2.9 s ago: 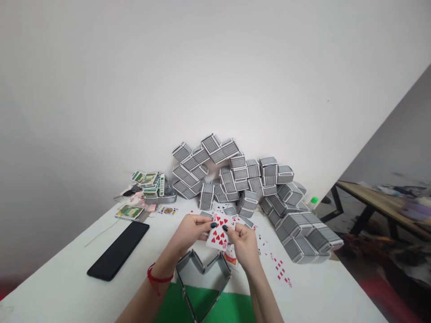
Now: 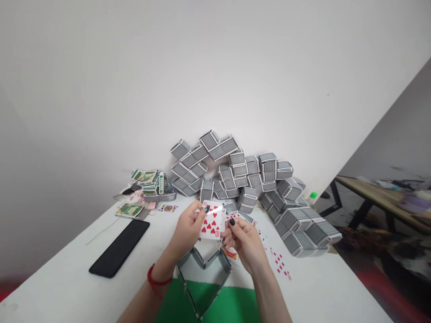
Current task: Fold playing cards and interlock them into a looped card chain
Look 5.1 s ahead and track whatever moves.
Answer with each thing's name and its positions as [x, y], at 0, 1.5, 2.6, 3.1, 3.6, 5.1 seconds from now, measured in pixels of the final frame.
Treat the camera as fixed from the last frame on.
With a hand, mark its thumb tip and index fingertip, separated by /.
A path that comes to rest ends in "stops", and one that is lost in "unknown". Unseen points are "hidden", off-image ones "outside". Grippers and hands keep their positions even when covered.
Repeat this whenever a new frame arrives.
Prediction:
ten of hearts playing card: [212, 221] [228, 235] [214, 241] [211, 245] [216, 221] [219, 223]
left hand: [207, 212]/[203, 217] [220, 222]/[224, 221] [216, 226]/[220, 225] [217, 226]/[216, 234] [217, 235]/[216, 209] [218, 217]/[217, 201]
right hand: [232, 221]/[226, 227] [237, 225]/[231, 216] [226, 227]/[224, 237] [218, 237]/[221, 240] [226, 225]/[231, 225] [227, 224]/[228, 240]

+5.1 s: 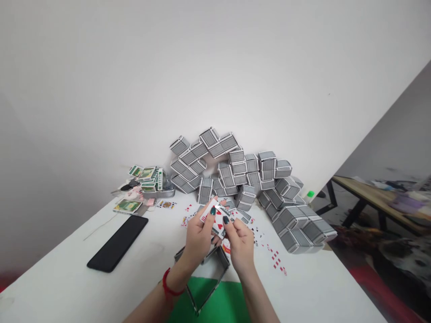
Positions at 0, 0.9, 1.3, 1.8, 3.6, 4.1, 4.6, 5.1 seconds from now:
ten of hearts playing card: [218, 220] [222, 224] [228, 221] [223, 222] [225, 236] [222, 235] [237, 221] [223, 222]
left hand: [217, 214]/[216, 198] [213, 217]/[217, 203] [223, 219]/[227, 204] [218, 216]/[217, 231] [223, 233]/[219, 241] [223, 237]/[233, 238] [221, 238]/[216, 236] [217, 235]/[216, 236]
right hand: [226, 221]/[226, 236] [226, 223]/[228, 239] [234, 217]/[236, 230] [230, 217]/[233, 231] [230, 226]/[221, 225] [231, 224]/[222, 224] [251, 212]/[250, 212] [230, 225]/[233, 227]

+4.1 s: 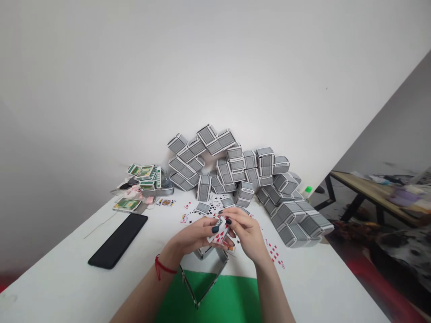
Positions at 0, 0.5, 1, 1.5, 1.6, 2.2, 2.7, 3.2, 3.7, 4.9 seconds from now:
ten of hearts playing card: [220, 231] [235, 216] [221, 218] [219, 218] [219, 218] [223, 217] [213, 225] [219, 221] [216, 218] [214, 217]
left hand: [221, 232]/[231, 233] [219, 233]/[214, 231] [215, 230]/[214, 232] [213, 229]/[214, 232] [212, 229]/[215, 232] [219, 236]/[220, 233] [218, 224]/[225, 216] [218, 242]/[223, 211] [214, 235]/[219, 206] [211, 227]/[224, 208]
right hand: [229, 219]/[220, 220] [249, 207]/[248, 208] [228, 220]/[230, 222] [223, 222]/[229, 224] [220, 224]/[228, 224] [219, 225]/[232, 220] [215, 240]/[224, 212] [222, 233]/[227, 207] [222, 232]/[218, 212] [222, 219]/[220, 221]

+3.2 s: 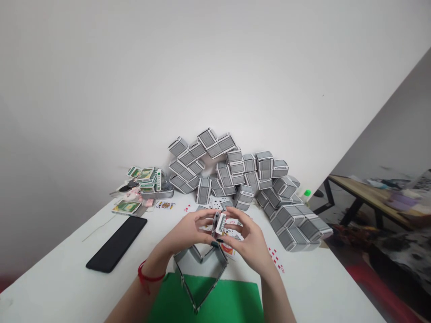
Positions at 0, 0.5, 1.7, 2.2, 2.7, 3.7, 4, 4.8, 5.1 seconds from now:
ten of hearts playing card: [219, 224] [216, 221] [214, 220] [217, 220] [208, 224] [229, 230] [230, 230] [219, 238] [219, 238]
folded gray-backed card unit: [201, 209] [201, 209] [201, 209] [201, 209] [202, 210] [203, 212] [204, 213] [192, 217] [195, 218]
left hand: [218, 245]/[223, 214] [214, 239]/[219, 209] [211, 231]/[224, 211] [216, 219]/[215, 222] [201, 209]/[203, 221] [200, 219]/[205, 209] [203, 219]/[205, 209] [195, 218]/[192, 212] [196, 216]/[195, 211]
right hand: [222, 237]/[227, 210] [222, 236]/[219, 215] [222, 222]/[220, 224] [225, 220]/[224, 226] [213, 229]/[209, 215] [234, 230]/[233, 233] [235, 231]/[235, 228] [234, 232]/[235, 227] [243, 233]/[256, 224]

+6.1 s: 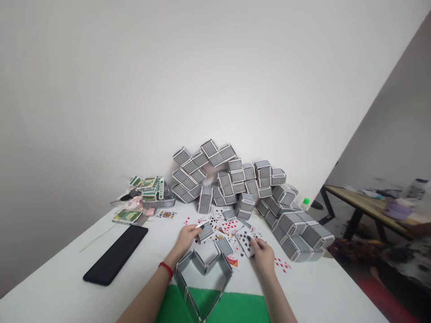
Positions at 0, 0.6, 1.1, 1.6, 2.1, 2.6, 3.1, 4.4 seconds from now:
black-suit playing card: [248, 247] [239, 256] [239, 256] [239, 256] [239, 256] [241, 259] [221, 235] [218, 229]
left hand: [203, 229]/[200, 236] [204, 229]/[201, 238] [203, 230]/[200, 238] [203, 229]/[202, 236] [202, 225]/[197, 230] [203, 227]/[197, 227] [201, 225]/[200, 230] [203, 226]/[201, 232]

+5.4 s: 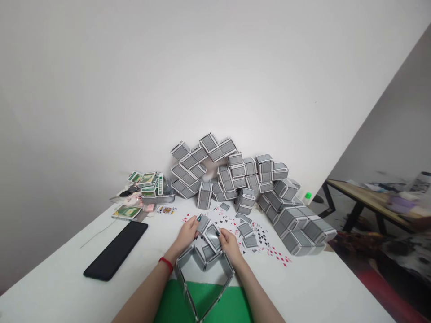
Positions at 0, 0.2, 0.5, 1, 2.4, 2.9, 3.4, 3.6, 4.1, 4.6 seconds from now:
ten of hearts playing card: [208, 250] [208, 250] [208, 250] [208, 250] [226, 225] [226, 225] [226, 225] [226, 225] [225, 228] [220, 229]
black-suit playing card: [213, 237] [212, 237] [214, 238] [215, 241] [211, 219] [211, 221] [212, 221] [213, 222] [214, 226] [212, 228]
right hand: [217, 233]/[215, 238] [217, 233]/[216, 240] [218, 233]/[221, 242] [216, 233]/[218, 241] [227, 226]/[228, 223] [227, 226]/[226, 224] [228, 226]/[227, 225] [228, 226]/[227, 224] [225, 227]/[226, 226] [216, 229]/[220, 225]

